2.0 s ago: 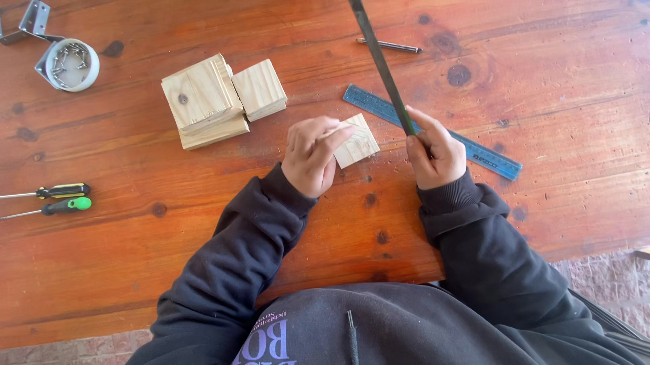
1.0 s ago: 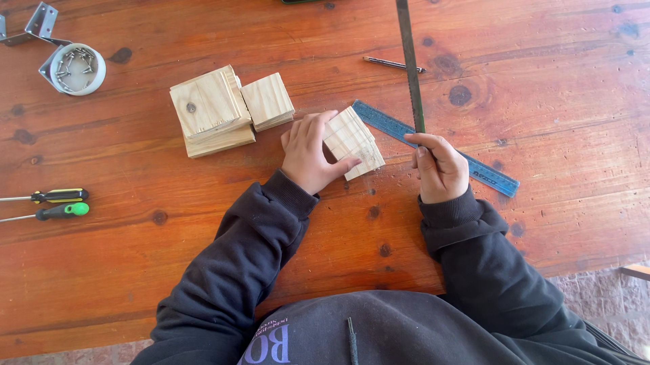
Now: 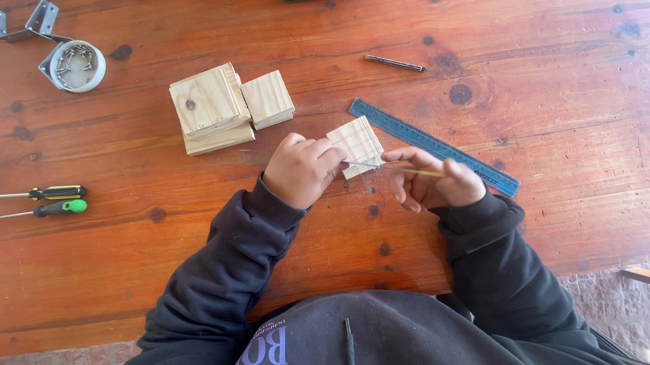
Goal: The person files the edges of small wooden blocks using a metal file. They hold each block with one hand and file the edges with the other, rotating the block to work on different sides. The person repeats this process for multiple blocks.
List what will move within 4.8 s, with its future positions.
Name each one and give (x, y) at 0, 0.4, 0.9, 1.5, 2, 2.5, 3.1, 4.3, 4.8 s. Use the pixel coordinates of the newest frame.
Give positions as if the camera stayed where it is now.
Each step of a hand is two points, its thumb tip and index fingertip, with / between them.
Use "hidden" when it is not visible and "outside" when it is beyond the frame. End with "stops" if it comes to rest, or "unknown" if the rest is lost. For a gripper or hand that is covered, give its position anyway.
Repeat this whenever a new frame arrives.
thin metal blade with yellow tip: (364, 164) (366, 176) (382, 177) (409, 149) (394, 170) (390, 169) (390, 172) (387, 160) (392, 167)
left hand: (342, 162)/(339, 158) (358, 178)/(363, 197) (382, 186)/(394, 193) (386, 196)/(389, 201) (367, 170)/(346, 123) (364, 170)/(347, 124) stops
right hand: (454, 165)/(385, 155) (375, 188)/(361, 184) (379, 172)/(369, 169) (400, 165)/(387, 172) (397, 192)/(397, 150) (395, 197)/(387, 156) (399, 201)/(387, 164) (397, 186)/(382, 153) (403, 195)/(388, 162)

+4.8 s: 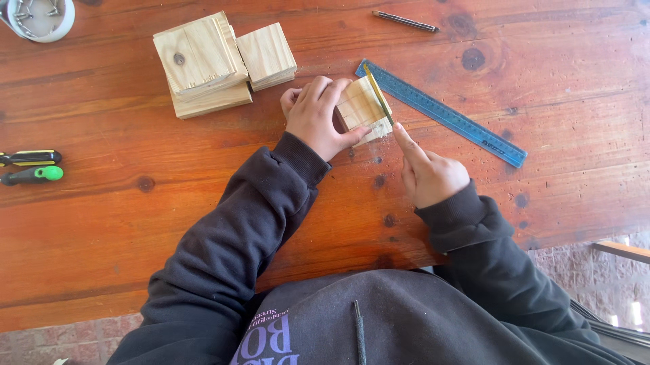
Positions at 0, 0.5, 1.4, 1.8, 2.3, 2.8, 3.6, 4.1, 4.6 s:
thin metal blade with yellow tip: (397, 133) (394, 124) (390, 115) (388, 112) (386, 102) (388, 111) (389, 98) (376, 101) (377, 86)
right hand: (408, 162)/(394, 127) (403, 151)/(388, 114) (399, 138)/(385, 101) (395, 130)/(382, 95) (392, 113)/(377, 78) (382, 135)/(395, 75) (402, 163)/(413, 127) (403, 158)/(400, 123) (404, 156)/(398, 119)

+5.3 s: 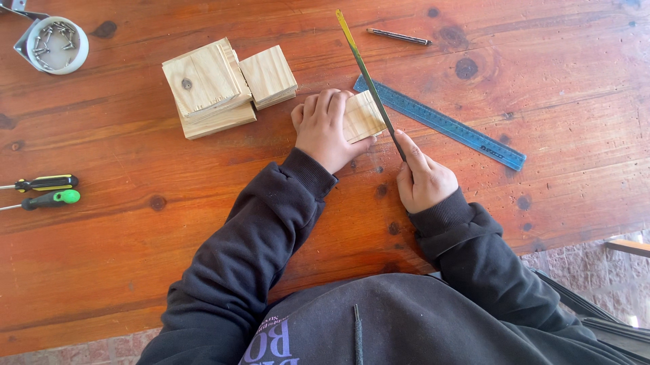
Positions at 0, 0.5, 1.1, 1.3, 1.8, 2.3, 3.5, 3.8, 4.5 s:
thin metal blade with yellow tip: (378, 101) (374, 104) (366, 93) (368, 95) (361, 88) (361, 85) (372, 105) (367, 98) (368, 98)
left hand: (370, 145)/(349, 99) (369, 141)/(348, 99) (368, 146)/(348, 101) (369, 143)/(348, 100) (366, 138)/(341, 96) (372, 129)/(341, 92) stops
right hand: (403, 164)/(394, 130) (402, 169)/(391, 136) (392, 159)/(378, 122) (397, 164)/(383, 127) (396, 158)/(380, 123) (392, 149)/(381, 116) (409, 172)/(395, 143) (400, 159)/(387, 128) (404, 168)/(390, 134)

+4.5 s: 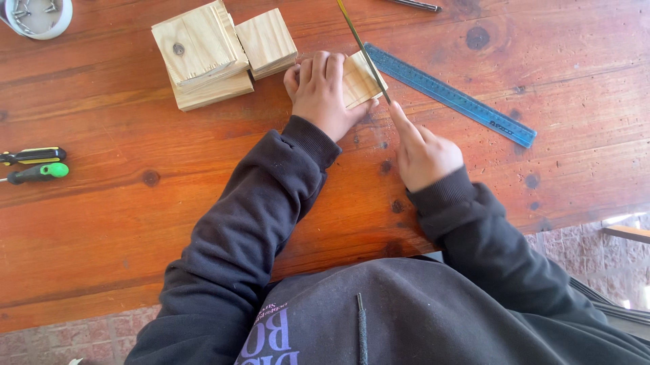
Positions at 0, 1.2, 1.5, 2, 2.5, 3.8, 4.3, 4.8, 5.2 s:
thin metal blade with yellow tip: (372, 67) (373, 70) (364, 51) (360, 46) (358, 46) (379, 79) (382, 85) (387, 96) (379, 79)
right hand: (408, 143)/(395, 106) (411, 147)/(397, 111) (391, 106)/(380, 67) (385, 100)/(369, 64) (385, 101)/(371, 61) (423, 156)/(406, 119) (424, 162)/(408, 128) (429, 174)/(413, 138) (418, 157)/(403, 121)

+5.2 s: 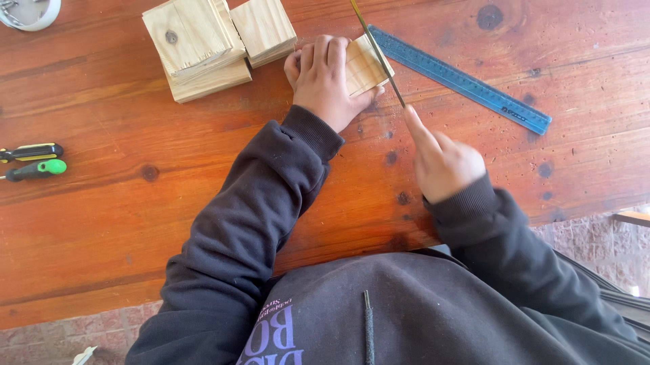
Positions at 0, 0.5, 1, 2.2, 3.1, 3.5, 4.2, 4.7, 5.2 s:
thin metal blade with yellow tip: (384, 65) (385, 65) (380, 56) (368, 31) (374, 58) (379, 55) (375, 43) (370, 32) (370, 28)
right hand: (426, 148)/(409, 110) (422, 147)/(409, 108) (420, 137)/(404, 100) (400, 116)/(389, 71) (414, 138)/(404, 108) (411, 138)/(408, 91) (411, 127)/(398, 92) (407, 118)/(395, 78) (401, 110)/(389, 71)

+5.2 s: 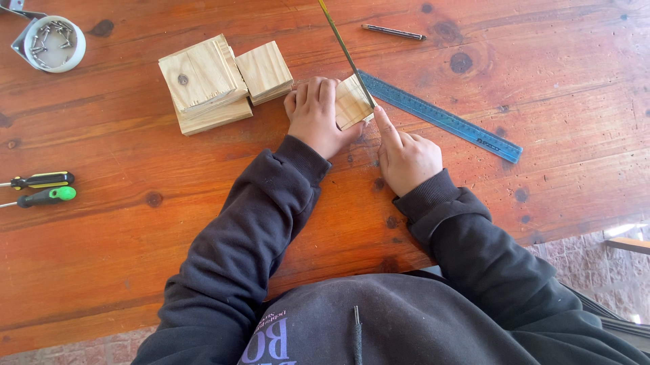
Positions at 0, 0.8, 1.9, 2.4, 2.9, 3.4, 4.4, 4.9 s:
thin metal blade with yellow tip: (356, 73) (353, 73) (348, 64) (351, 72) (356, 77) (359, 81) (367, 96) (366, 96)
right hand: (386, 142)/(374, 108) (391, 144)/(375, 114) (383, 132)/(367, 98) (389, 137)/(373, 106) (389, 137)/(379, 110) (394, 143)/(381, 115) (403, 164)/(391, 132) (405, 163)/(391, 132)

